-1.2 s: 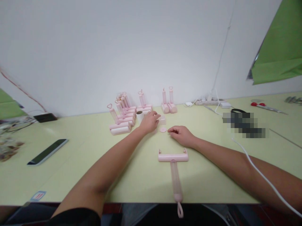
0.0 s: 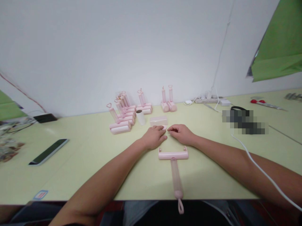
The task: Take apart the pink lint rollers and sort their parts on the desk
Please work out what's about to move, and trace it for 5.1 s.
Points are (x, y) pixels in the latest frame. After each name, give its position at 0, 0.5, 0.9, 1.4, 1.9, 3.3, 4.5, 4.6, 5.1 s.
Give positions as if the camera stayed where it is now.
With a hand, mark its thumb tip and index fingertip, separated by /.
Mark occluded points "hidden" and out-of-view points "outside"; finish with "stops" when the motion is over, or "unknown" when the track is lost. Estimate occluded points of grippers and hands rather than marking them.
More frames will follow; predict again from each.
pink lint roller head frame: (173, 156) (173, 156) (173, 156) (162, 143) (159, 135) (159, 131) (160, 135) (161, 136) (162, 139)
clear handle with pink loop: (176, 180) (176, 180) (176, 180) (176, 157) (169, 136) (170, 130) (171, 134) (171, 135) (172, 137)
left hand: (167, 138)/(167, 133) (158, 134)/(155, 133) (164, 134)/(161, 135) (167, 141)/(161, 145) (160, 125)/(157, 130) (163, 126)/(167, 125) (164, 135)/(169, 129) (164, 137)/(167, 128) (164, 140)/(165, 130)
right hand: (171, 133)/(167, 132) (171, 134)/(166, 128) (170, 134)/(165, 129) (173, 126)/(170, 124) (169, 140)/(165, 136) (169, 133)/(165, 127) (170, 136)/(165, 131) (170, 138)/(165, 133) (170, 141)/(167, 139)

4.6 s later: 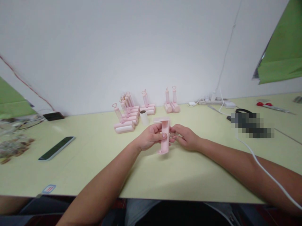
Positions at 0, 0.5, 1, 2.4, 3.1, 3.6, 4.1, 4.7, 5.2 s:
pink lint roller head frame: (165, 136) (166, 139) (169, 139) (146, 124) (163, 129) stops
clear handle with pink loop: (175, 135) (175, 138) (178, 139) (171, 135) (160, 146) (161, 144) (162, 141) (164, 132) (171, 128)
left hand: (168, 136)/(171, 128) (169, 139)/(170, 130) (172, 138)/(175, 134) (149, 125)/(151, 123) (162, 127)/(163, 126) (161, 128)/(164, 125) (160, 135)/(160, 136) (155, 128)/(159, 127) (166, 134)/(164, 135)
right hand: (173, 138)/(169, 133) (173, 141)/(170, 139) (174, 140)/(177, 141) (170, 140)/(171, 137) (160, 150)/(160, 145) (160, 147)/(158, 140) (162, 145)/(163, 141) (160, 136)/(163, 134) (167, 124)/(170, 132)

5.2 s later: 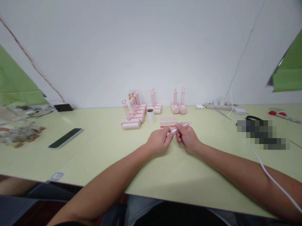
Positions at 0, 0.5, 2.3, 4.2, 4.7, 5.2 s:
clear handle with pink loop: (178, 129) (178, 127) (156, 119) stops
pink lint roller head frame: (182, 107) (182, 107) (182, 107) (184, 111) (195, 119) (196, 125)
clear handle with pink loop: (183, 97) (183, 97) (183, 97) (186, 99) (198, 107) (202, 112)
translucent pink roller cover: hidden hidden hidden (183, 114) (194, 124) (195, 130)
white adhesive roll: hidden hidden hidden hidden (194, 122) (195, 129)
left hand: (174, 134)/(172, 135) (168, 129)/(167, 133) (152, 123)/(151, 117) (151, 122)/(149, 107) (175, 128)/(179, 120) (180, 138)/(181, 133)
right hand: (176, 124)/(178, 132) (176, 124)/(178, 129) (154, 121)/(159, 117) (185, 116)/(186, 112) (196, 122)/(199, 117) (199, 129)/(201, 126)

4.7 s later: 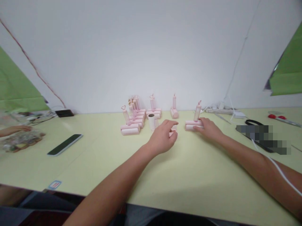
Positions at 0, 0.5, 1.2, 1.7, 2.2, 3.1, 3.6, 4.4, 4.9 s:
pink lint roller head frame: (194, 124) (196, 130) (194, 140) (198, 131) (211, 117) (207, 117) (174, 156) (175, 173) (176, 173)
clear handle with pink loop: (197, 112) (201, 117) (206, 123) (212, 116) (235, 109) (233, 110) (196, 182) (183, 201) (183, 201)
translucent pink roller cover: (193, 129) (195, 135) (192, 149) (188, 148) (186, 116) (189, 123) (188, 125) stops
white adhesive roll: (193, 127) (195, 133) (192, 146) (195, 137) (207, 121) (203, 124) (169, 151) (172, 163) (173, 163)
left hand: (174, 133)/(178, 125) (179, 143)/(181, 138) (187, 148)/(183, 134) (184, 144)/(182, 132) (193, 111)/(185, 103) (190, 118)/(191, 110) (183, 142)/(182, 143) (186, 168)/(187, 162) (185, 168)/(188, 161)
right hand: (196, 126)/(198, 121) (199, 134)/(201, 130) (196, 141)/(191, 141) (200, 132)/(197, 135) (213, 118)/(212, 122) (210, 123)/(208, 124) (192, 143)/(187, 146) (185, 164)/(188, 158) (189, 167)/(188, 158)

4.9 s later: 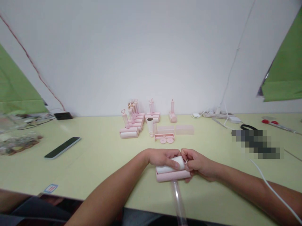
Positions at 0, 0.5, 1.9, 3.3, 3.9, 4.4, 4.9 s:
pink lint roller head frame: (173, 176) (177, 171) (183, 163) stops
clear handle with pink loop: (179, 203) (183, 200) (190, 188) stops
white adhesive roll: (170, 166) (171, 156) (178, 138) (169, 128) (178, 135) (189, 137) (206, 126)
round pink end cap: hidden hidden (192, 143) (197, 136) (194, 143) stops
round pink end cap: hidden hidden hidden (156, 129) (164, 135) (172, 136) (185, 144)
left hand: (181, 171)/(185, 164) (180, 152)/(179, 151) (172, 134)/(169, 134) (166, 130)/(159, 128) (175, 137)/(166, 133) (179, 138)/(173, 136) (186, 150)/(187, 141)
right hand: (186, 170)/(185, 161) (187, 164)/(187, 160) (189, 145)/(183, 141) (197, 138)/(193, 135) (194, 145)/(189, 131) (191, 144)/(188, 134) (203, 129)/(207, 126)

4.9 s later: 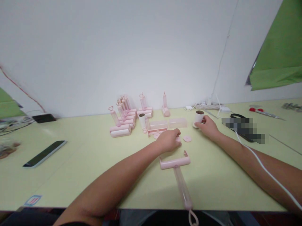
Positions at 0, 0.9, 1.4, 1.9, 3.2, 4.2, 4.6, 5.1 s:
pink lint roller head frame: (175, 163) (175, 163) (176, 160) (171, 147) (174, 150) (164, 136) (183, 117) (187, 130)
clear handle with pink loop: (184, 190) (184, 190) (182, 187) (182, 153) (186, 150) (189, 137) (181, 151) (185, 150)
left hand: (179, 144)/(180, 135) (180, 141)/(180, 136) (181, 161)/(173, 162) (176, 142)/(170, 143) (176, 147)/(182, 146) (165, 133)/(168, 131) (180, 120)/(178, 122) (183, 129)/(181, 129)
right hand: (196, 122)/(199, 119) (194, 123)/(196, 119) (186, 145)/(182, 137) (183, 157)/(179, 153) (183, 154)/(184, 155) (187, 143)/(190, 144) (183, 156)/(180, 151) (183, 155)/(182, 151)

